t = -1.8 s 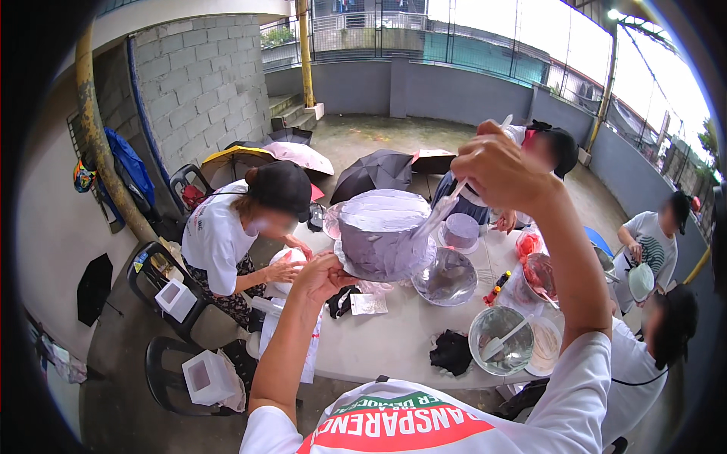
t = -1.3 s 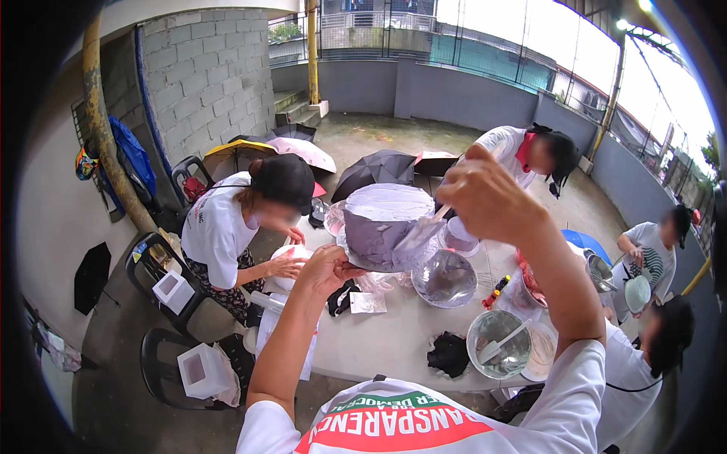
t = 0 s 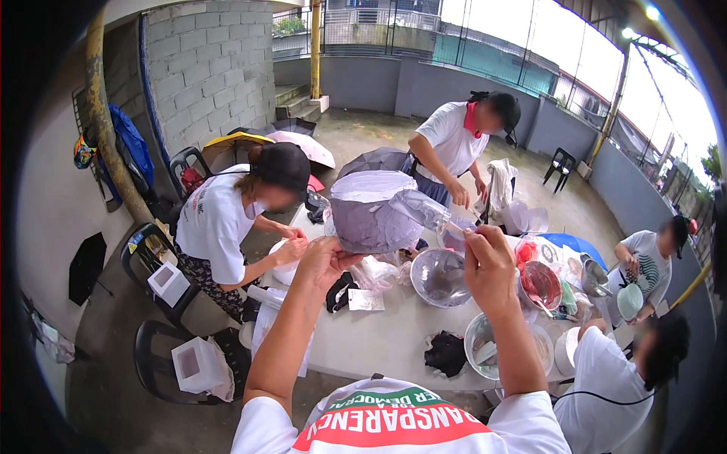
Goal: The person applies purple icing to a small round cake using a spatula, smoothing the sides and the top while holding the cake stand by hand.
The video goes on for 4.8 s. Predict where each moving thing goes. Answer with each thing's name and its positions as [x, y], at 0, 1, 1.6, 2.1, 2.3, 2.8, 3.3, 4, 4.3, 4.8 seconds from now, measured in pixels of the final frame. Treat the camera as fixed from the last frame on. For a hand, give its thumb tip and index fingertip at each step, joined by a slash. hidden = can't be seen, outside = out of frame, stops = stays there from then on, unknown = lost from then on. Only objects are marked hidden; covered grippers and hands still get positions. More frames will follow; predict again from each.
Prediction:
large purple iced cake on a round board: [375, 211] [376, 211] [384, 217] [403, 214] [418, 216] [430, 225] [419, 220] [350, 271] [355, 282] [350, 277]
spatula coated in purple icing: [445, 220] [456, 249] [472, 242] [492, 241] [496, 230] [495, 217] [494, 198] [465, 339] [455, 327] [447, 305]
left hand: [342, 238]/[353, 238] [339, 238]/[351, 239] [344, 243]/[353, 242] [365, 241]/[373, 240] [378, 239]/[388, 240] [395, 250]/[404, 250] [385, 241]/[390, 239] [321, 307]/[324, 293] stops
right hand: [470, 244]/[470, 235] [469, 261]/[471, 258] [480, 251]/[481, 250] [503, 248]/[504, 246] [515, 233]/[516, 230] [517, 212]/[523, 212] [526, 195]/[527, 193] [478, 344]/[478, 339] [466, 336]/[468, 331] [451, 323]/[451, 309]

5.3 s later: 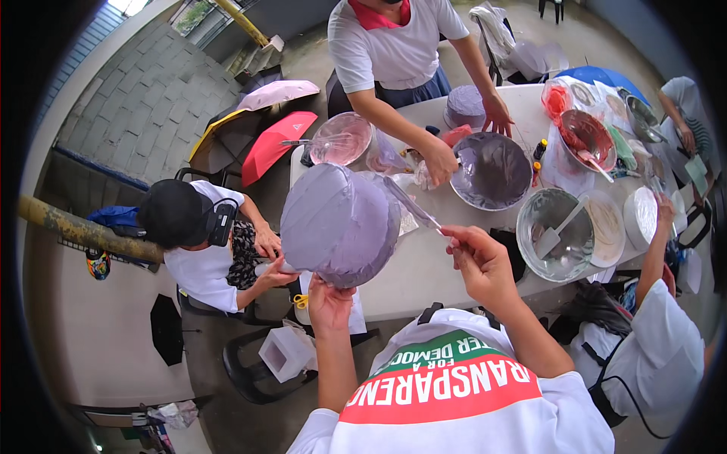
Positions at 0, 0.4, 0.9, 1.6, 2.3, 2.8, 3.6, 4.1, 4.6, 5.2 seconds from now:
large purple iced cake on a round board: [340, 225] [339, 215] [334, 214] [319, 218] [316, 225] [331, 232] [343, 250] [336, 261] [336, 259] [343, 260]
spatula coated in purple icing: [434, 224] [424, 233] [434, 259] [395, 279] [495, 228] [514, 176] [492, 187] [481, 184] [479, 185] [470, 176]
left hand: [324, 278]/[323, 264] [333, 274]/[328, 260] [332, 272]/[328, 256] [312, 273]/[310, 257] [311, 277]/[307, 258] [332, 286]/[324, 270] [348, 300]/[338, 284] [347, 310]/[335, 295] [349, 310]/[337, 294] [355, 313]/[343, 295]
right hand: [457, 251]/[443, 232] [444, 260]/[434, 240] [451, 278]/[438, 265] [409, 296]/[399, 286] [509, 246]/[507, 229] [525, 175]/[526, 175] [499, 183]/[499, 182] [489, 181]/[488, 180] [483, 182]/[483, 182] [484, 176]/[480, 175]

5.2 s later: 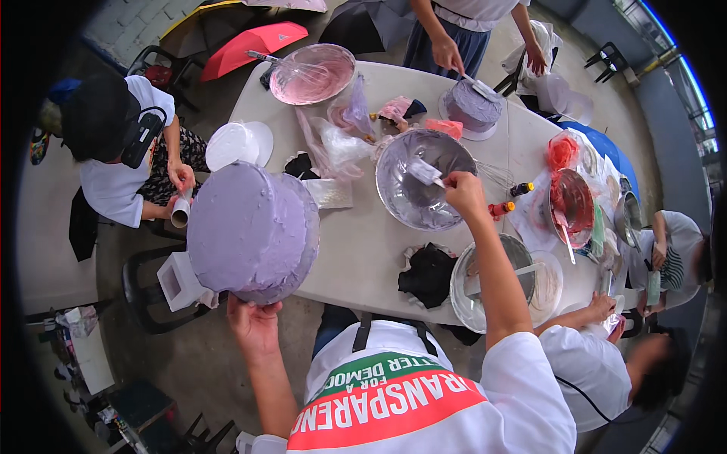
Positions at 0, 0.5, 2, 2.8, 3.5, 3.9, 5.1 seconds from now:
large purple iced cake on a round board: [252, 232] [249, 237] [231, 108] [268, 110] [282, 104] [273, 105] [255, 128]
spatula coated in purple icing: [436, 179] [413, 171] [317, 228] [351, 199] [357, 188] [355, 212] [416, 257]
left hand: [250, 301]/[241, 274] [246, 303]/[240, 283] [220, 162]/[226, 158] [254, 176]/[265, 166] [263, 174]/[281, 155] [257, 171]/[276, 152] [221, 194]/[235, 176]
right hand: [451, 188]/[447, 184] [424, 182]/[423, 176] [350, 270]/[331, 250] [349, 225]/[352, 228] [364, 212]/[363, 203] [363, 226]/[359, 218] [508, 296]/[466, 287]

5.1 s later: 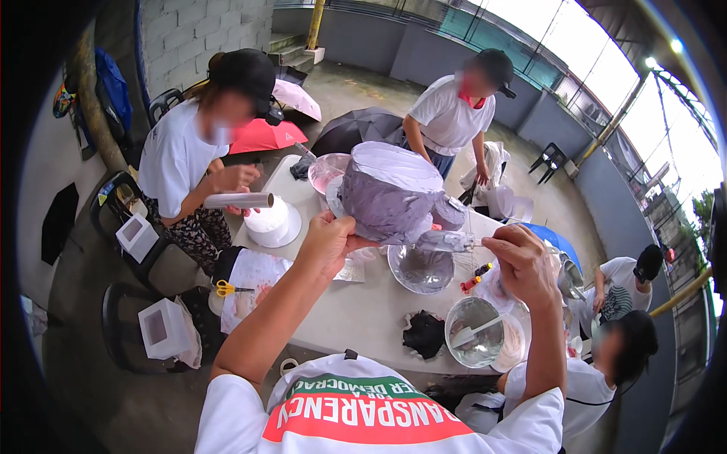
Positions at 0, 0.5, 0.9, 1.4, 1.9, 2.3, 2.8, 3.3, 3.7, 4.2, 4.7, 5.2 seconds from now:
large purple iced cake on a round board: [390, 192] [392, 197] [394, 202] [400, 209] [395, 209] [395, 208] [397, 210] [399, 208] [401, 211] [398, 213] [398, 214] [404, 215]
spatula coated in purple icing: [470, 243] [456, 245] [449, 247] [453, 229] [433, 234] [428, 243] [424, 238] [441, 232] [448, 229] [466, 216] [465, 214] [483, 200]
left hand: [355, 221]/[357, 216] [365, 224]/[365, 216] [370, 230]/[369, 223] [370, 241]/[374, 230] [368, 236]/[372, 223] [371, 236]/[376, 224] [373, 237]/[378, 227] [367, 237]/[373, 228] [370, 239]/[370, 230] [365, 242]/[373, 232] [364, 241]/[371, 236] [369, 241]/[367, 235]
right hand: [503, 253]/[492, 242] [490, 254]/[477, 244] [480, 257]/[472, 249] [487, 223]/[475, 226] [468, 239]/[461, 239] [461, 249]/[453, 243] [457, 243]/[454, 241] [476, 232]/[475, 229] [482, 228]/[477, 226] [496, 218]/[496, 217] [499, 210]/[498, 210] [515, 192]/[516, 195]

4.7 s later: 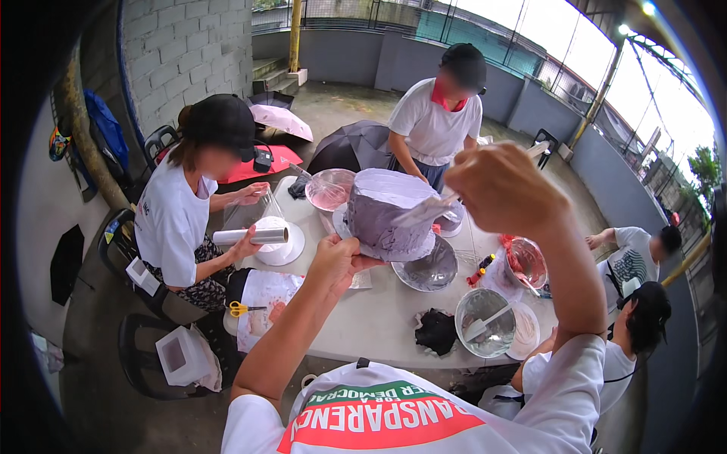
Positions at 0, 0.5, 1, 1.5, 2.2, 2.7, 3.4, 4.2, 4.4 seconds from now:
large purple iced cake on a round board: [390, 215] [395, 215] [394, 215] [394, 213] [386, 209] [378, 208] [366, 203] [370, 200] [372, 201]
spatula coated in purple icing: [445, 202] [460, 187] [469, 175] [477, 181] [433, 205] [403, 215] [416, 226] [413, 231] [407, 224]
left hand: [361, 243]/[368, 238] [365, 242]/[364, 238] [362, 243]/[363, 236] [357, 243]/[364, 239] [357, 236]/[363, 232] [355, 237]/[362, 229] [343, 234]/[350, 227] [351, 232]/[353, 225] [351, 231]/[354, 226]
right hand: [476, 194]/[475, 193] [489, 174]/[490, 177] [499, 164]/[502, 168] [504, 174]/[504, 174] [461, 197]/[456, 194] [434, 202]/[427, 199] [449, 221]/[446, 218] [445, 226]/[442, 221] [441, 225]/[436, 218]

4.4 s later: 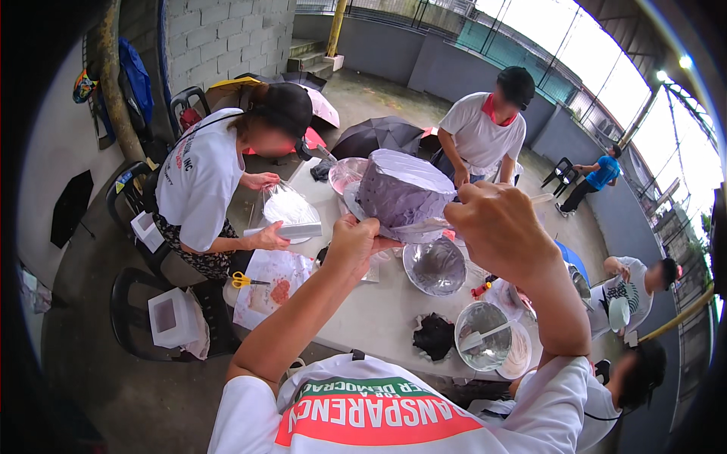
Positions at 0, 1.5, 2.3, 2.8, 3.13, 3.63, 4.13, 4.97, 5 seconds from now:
large purple iced cake on a round board: [403, 195] [396, 199] [397, 200] [398, 200] [400, 199] [390, 187] [396, 185] stops
spatula coated in purple icing: [441, 224] [459, 179] [438, 205] [443, 193] [467, 166] [487, 208] [450, 226] [461, 232] [460, 230]
left hand: [378, 221]/[380, 216] [370, 226]/[369, 221] [373, 225]/[377, 221] [370, 224]/[368, 222] [371, 225]/[368, 224] [358, 215]/[370, 214] [367, 217]/[380, 211] [358, 219]/[372, 215] [358, 218]/[373, 215]
right hand: [473, 230]/[469, 223] [489, 176]/[481, 174] [463, 192]/[463, 192] [479, 178]/[479, 178] [501, 163]/[501, 160] [504, 230]/[503, 214] [459, 241]/[464, 226] [467, 247]/[473, 233] [466, 246]/[471, 231]

